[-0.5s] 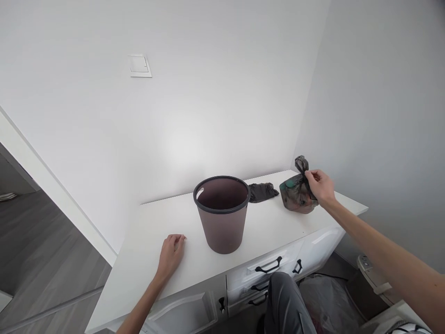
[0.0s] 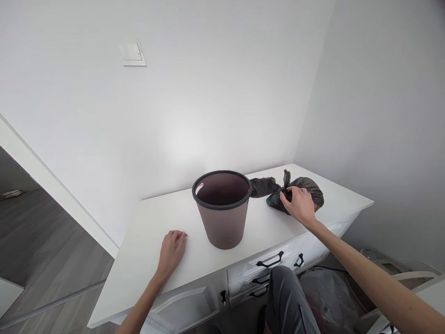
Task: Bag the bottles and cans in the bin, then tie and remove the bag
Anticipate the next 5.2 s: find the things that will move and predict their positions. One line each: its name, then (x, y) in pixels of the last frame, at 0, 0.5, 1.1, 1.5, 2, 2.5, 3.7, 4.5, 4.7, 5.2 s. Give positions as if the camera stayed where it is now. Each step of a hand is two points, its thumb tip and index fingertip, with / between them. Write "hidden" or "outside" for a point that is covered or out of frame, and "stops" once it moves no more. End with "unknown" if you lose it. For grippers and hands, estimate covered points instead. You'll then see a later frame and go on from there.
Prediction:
filled black trash bag: (300, 190) (301, 204) stops
empty black bin liner: (263, 186) (263, 186) (263, 186) (263, 186) (263, 186) (263, 186) (263, 186) (277, 249) (283, 270) (255, 296)
left hand: (185, 235)/(187, 238) (186, 235)/(188, 238) (186, 233)/(188, 239) (187, 232)/(188, 237) (187, 232)/(188, 237) (187, 232)/(188, 237) (189, 232)/(190, 239) (198, 245)/(199, 253) (229, 265)/(222, 247) (209, 254)/(208, 251)
right hand: (283, 194)/(286, 193) (286, 215)/(296, 199) (252, 223)/(249, 215) (249, 221)/(248, 212) (251, 221)/(249, 213) (251, 221)/(249, 213) (249, 204)/(252, 196) (284, 259)/(277, 251) (302, 267)/(299, 261) (298, 263)/(291, 254)

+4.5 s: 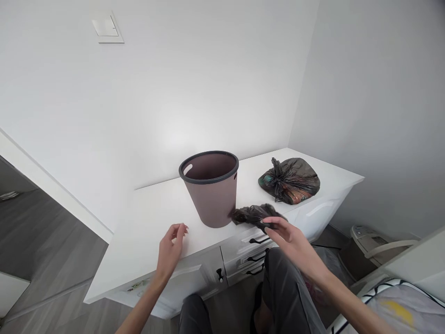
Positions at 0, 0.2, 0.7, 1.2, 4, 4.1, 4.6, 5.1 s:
empty black bin liner: (256, 216) (254, 228) (228, 259) (215, 259) (205, 205) (197, 203) (202, 166) (201, 171)
left hand: (184, 224)/(187, 232) (211, 236)/(206, 222) (189, 226)/(191, 225) (152, 215)/(148, 213) (120, 135)/(112, 163) (123, 135)/(117, 163) unknown
right hand: (266, 228)/(261, 223) (277, 228)/(277, 226) (273, 226)/(270, 220) (273, 218)/(264, 220) (237, 113)/(226, 147) unknown

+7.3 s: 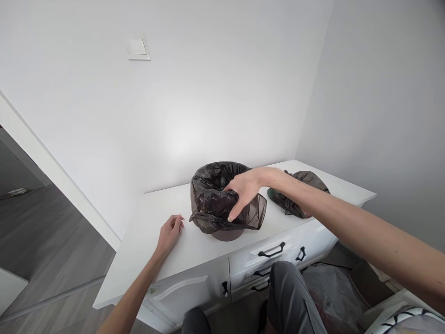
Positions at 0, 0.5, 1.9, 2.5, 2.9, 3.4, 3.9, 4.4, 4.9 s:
empty black bin liner: (221, 198) (224, 181) (258, 164) stops
mauve plastic waste bin: (224, 207) (224, 190) (258, 166) stops
left hand: (182, 215)/(184, 222) (183, 217)/(184, 223) (184, 217)/(185, 223) (188, 223)/(189, 232) (190, 227)/(188, 235) (185, 239)/(177, 242) stops
right hand: (229, 222)/(224, 201) (226, 194)/(230, 184) (241, 213)/(240, 204) stops

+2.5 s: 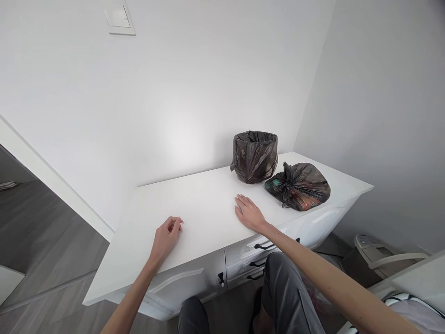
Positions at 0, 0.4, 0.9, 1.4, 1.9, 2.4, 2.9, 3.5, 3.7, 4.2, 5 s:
filled black trash bag: (299, 186) (299, 186) (299, 186) (299, 186) (299, 186) (299, 186) (299, 186) (302, 183) (300, 185) (283, 195) (222, 207)
left hand: (181, 218)/(183, 226) (183, 222)/(181, 230) (178, 235)/(170, 238) (179, 234)/(171, 237) (178, 235)/(171, 237) (178, 235)/(171, 237) (179, 234)/(172, 237) (178, 234)/(171, 237) (178, 234)/(171, 237) (178, 234)/(171, 237) (184, 227)/(179, 233)

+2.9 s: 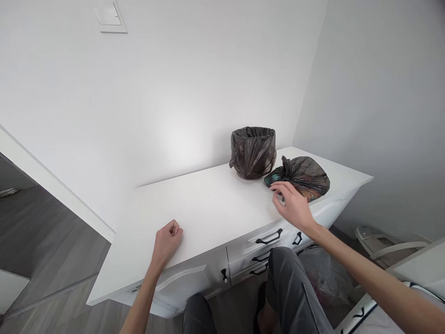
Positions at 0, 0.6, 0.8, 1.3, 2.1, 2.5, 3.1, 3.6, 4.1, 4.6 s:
filled black trash bag: (302, 177) (299, 177) (298, 178) (281, 188) (221, 202) (226, 199) (228, 200) (226, 204) (218, 207) (215, 209)
left hand: (179, 232)/(172, 235) (178, 233)/(171, 235) (178, 232)/(172, 235) (178, 232)/(171, 235) (184, 225)/(179, 231) (202, 216)/(203, 206) (197, 205)/(196, 208) (197, 207)/(202, 194) (173, 202)/(176, 201) (194, 231)/(199, 224)
right hand: (274, 195)/(266, 191) (290, 194)/(288, 187) (288, 195)/(286, 186) (266, 211)/(259, 195) (218, 240)/(207, 223) (221, 232)/(213, 223) (244, 229)/(231, 212) (241, 225)/(231, 209) (235, 210)/(237, 216) (237, 223)/(237, 223)

